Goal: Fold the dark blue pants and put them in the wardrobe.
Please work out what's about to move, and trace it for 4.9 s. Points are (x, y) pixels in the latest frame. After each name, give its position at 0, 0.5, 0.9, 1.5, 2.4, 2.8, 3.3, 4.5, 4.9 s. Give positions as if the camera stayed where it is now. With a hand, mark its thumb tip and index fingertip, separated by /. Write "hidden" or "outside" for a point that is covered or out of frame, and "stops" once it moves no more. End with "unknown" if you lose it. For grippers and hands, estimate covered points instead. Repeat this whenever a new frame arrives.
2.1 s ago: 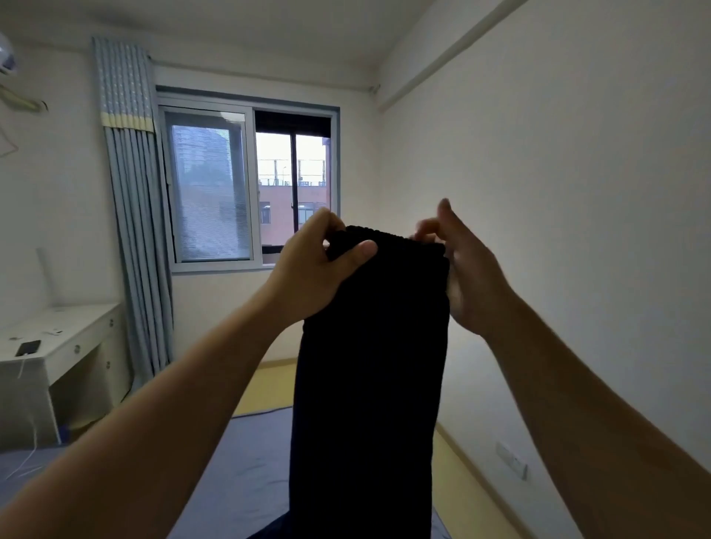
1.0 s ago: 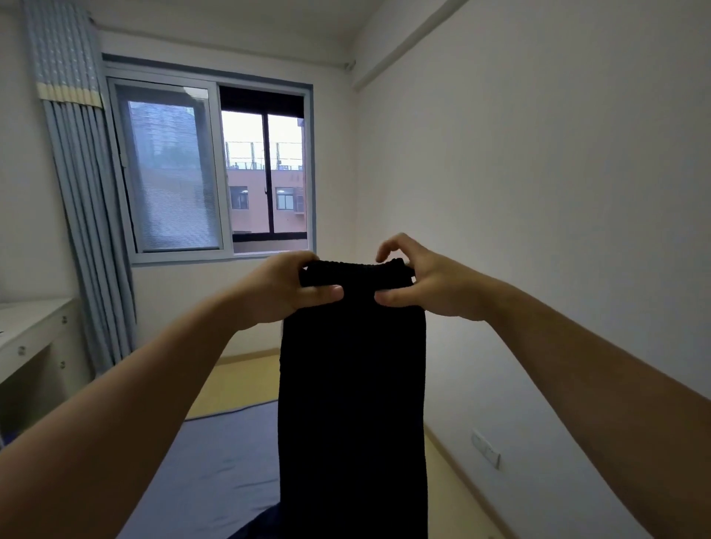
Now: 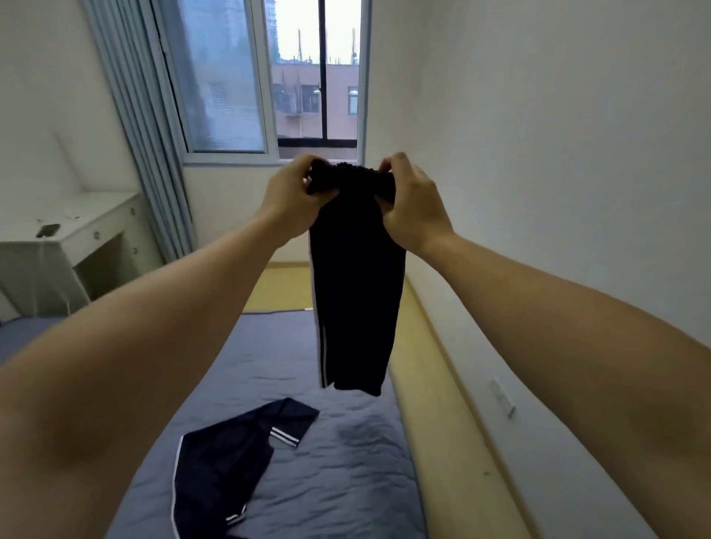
navy pants with white stripes: (355, 278) (351, 476) outside outside outside outside (356, 515) (360, 519) (338, 533)
left hand: (334, 194)/(332, 174) (324, 482)/(326, 455) outside outside (348, 483)/(344, 477) (355, 482)/(356, 466) (355, 463)/(355, 463) (348, 503)/(343, 493) outside
right hand: (382, 197)/(384, 179) (375, 491)/(372, 456) outside outside (366, 487)/(370, 479) (370, 486)/(376, 475) (373, 471)/(370, 466) (353, 483)/(356, 470) outside

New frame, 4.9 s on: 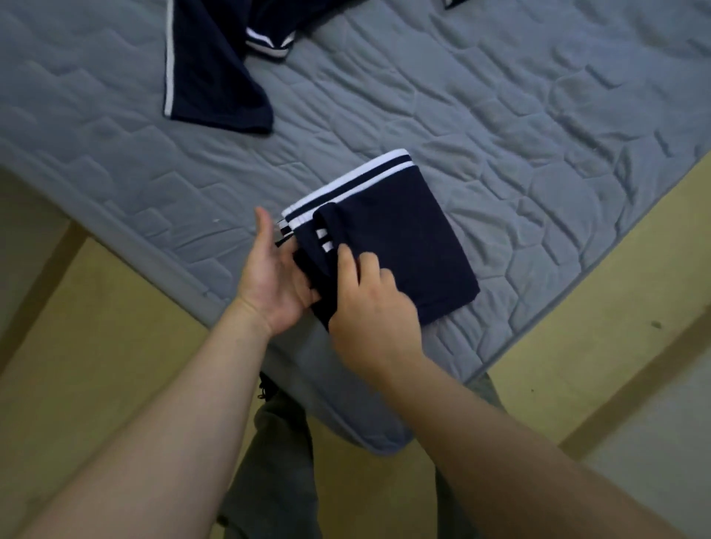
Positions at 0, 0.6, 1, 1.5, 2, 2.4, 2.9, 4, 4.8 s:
navy pants with white stripes: (389, 233) (360, 256) (365, 261) (368, 257) (358, 261) (348, 277) hidden hidden hidden
left hand: (262, 209)/(336, 224) (333, 253)/(320, 265) (324, 255)/(324, 269) (379, 314)/(346, 222) (331, 265)/(265, 255) (319, 273)/(322, 279) unknown
right hand: (347, 301)/(350, 246) (402, 226)/(430, 207) (389, 215)/(403, 227) (391, 225)/(399, 228) (393, 226)/(408, 227) (394, 231)/(414, 238) unknown

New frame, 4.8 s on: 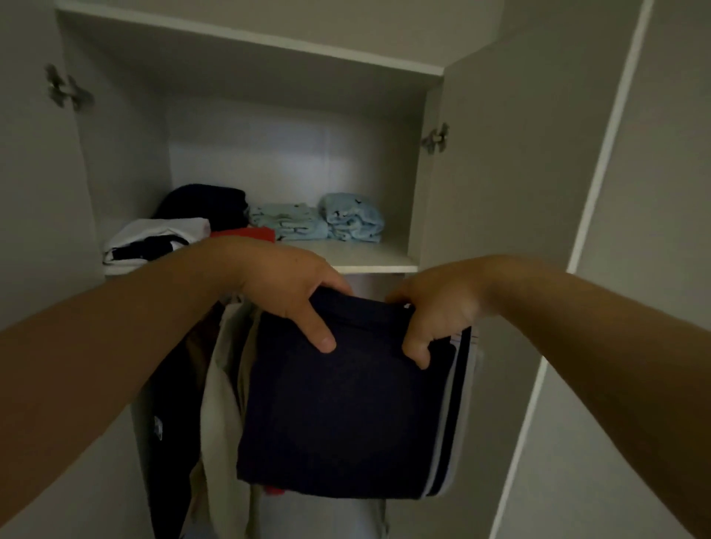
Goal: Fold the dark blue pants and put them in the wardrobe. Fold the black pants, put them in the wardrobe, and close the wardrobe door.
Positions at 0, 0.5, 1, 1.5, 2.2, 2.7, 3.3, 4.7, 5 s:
navy pants with white stripes: (355, 400) (368, 293) (363, 204) (355, 238) (364, 238) hidden hidden hidden hidden
left hand: (337, 344)/(358, 316) (355, 240)/(361, 233) (350, 220)/(353, 196) (348, 253)/(348, 238) (404, 264)/(404, 274) outside unknown
right hand: (413, 366)/(388, 333) (412, 257)/(388, 249) (385, 218)/(379, 201) (381, 266)/(379, 260) (427, 276)/(423, 292) outside unknown

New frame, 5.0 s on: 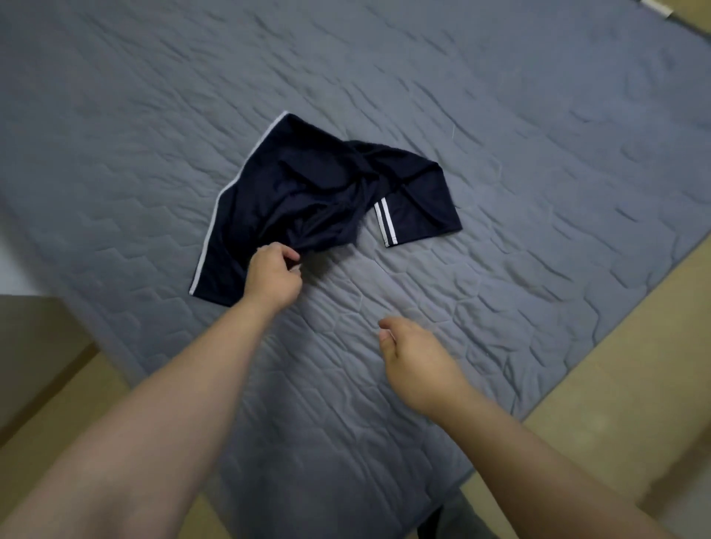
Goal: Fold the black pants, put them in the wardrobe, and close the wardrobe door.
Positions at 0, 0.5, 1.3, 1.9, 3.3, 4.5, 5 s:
dark pants with white stripes: (306, 194) (206, 412) hidden hidden hidden hidden hidden

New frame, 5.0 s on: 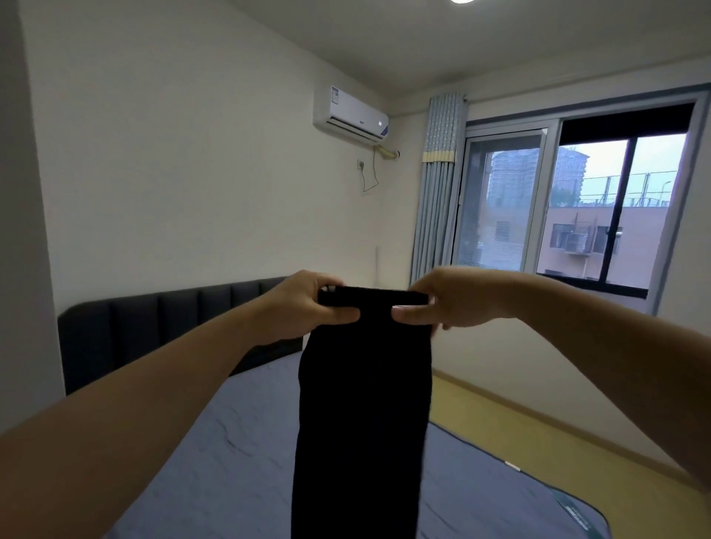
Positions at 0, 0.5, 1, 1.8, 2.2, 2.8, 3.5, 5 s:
dark pants with white stripes: (362, 417) (388, 405) (444, 395) (467, 347) (418, 509) outside outside outside
left hand: (356, 312)/(356, 309) (382, 304)/(381, 304) (424, 337)/(425, 329) (443, 314)/(439, 304) (381, 534)/(384, 517) outside outside outside
right hand: (393, 314)/(405, 324) (431, 317)/(414, 311) (465, 337)/(457, 339) (477, 306)/(474, 303) outside/(423, 523) outside outside outside

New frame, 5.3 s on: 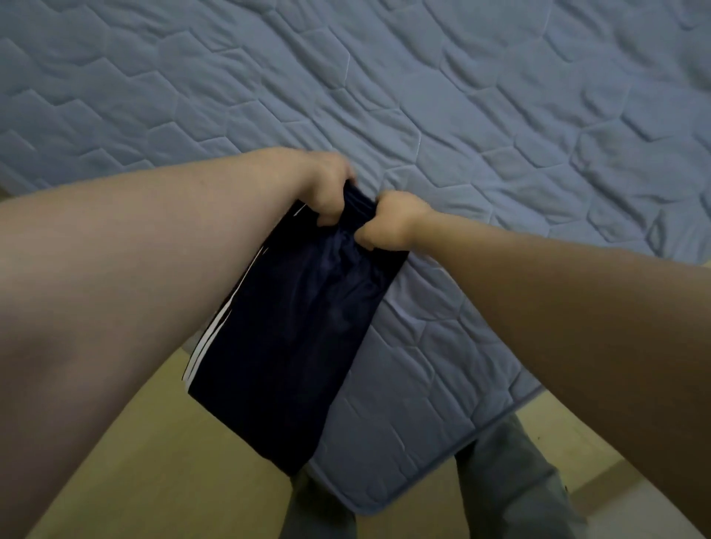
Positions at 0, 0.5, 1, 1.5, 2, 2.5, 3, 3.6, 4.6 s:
dark pants with white stripes: (300, 328) (408, 229) (414, 250) (347, 251) (328, 285) (259, 342) hidden hidden hidden
left hand: (321, 228)/(349, 205) (433, 50)/(439, 5) (453, 246)/(405, 157) (214, 254)/(279, 246) (280, 295)/(254, 298) (237, 338)/(247, 330) unknown
right hand: (364, 242)/(373, 233) (528, 111)/(518, 107) (485, 153)/(469, 136) (298, 298)/(303, 212) (279, 362)/(279, 290) (285, 401)/(258, 460) unknown

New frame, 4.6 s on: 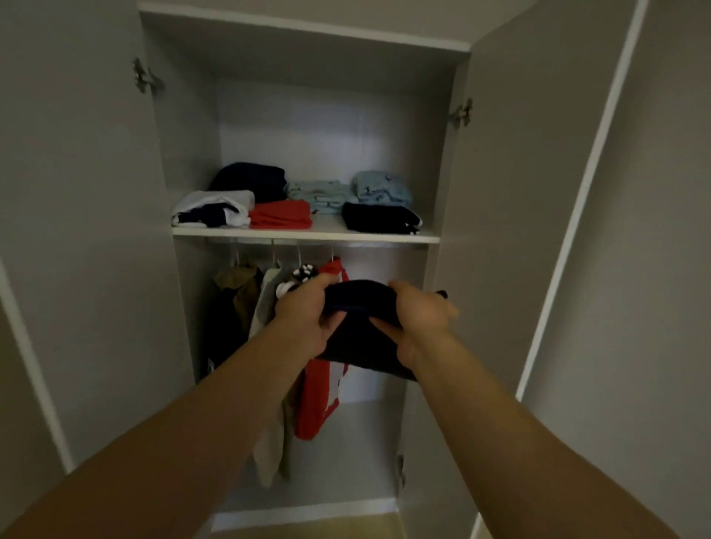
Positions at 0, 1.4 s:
dark pants with white stripes: (362, 322) (372, 203)
left hand: (339, 279)/(337, 286) (360, 209)/(354, 211)
right hand: (385, 285)/(411, 298) (390, 198)/(402, 184)

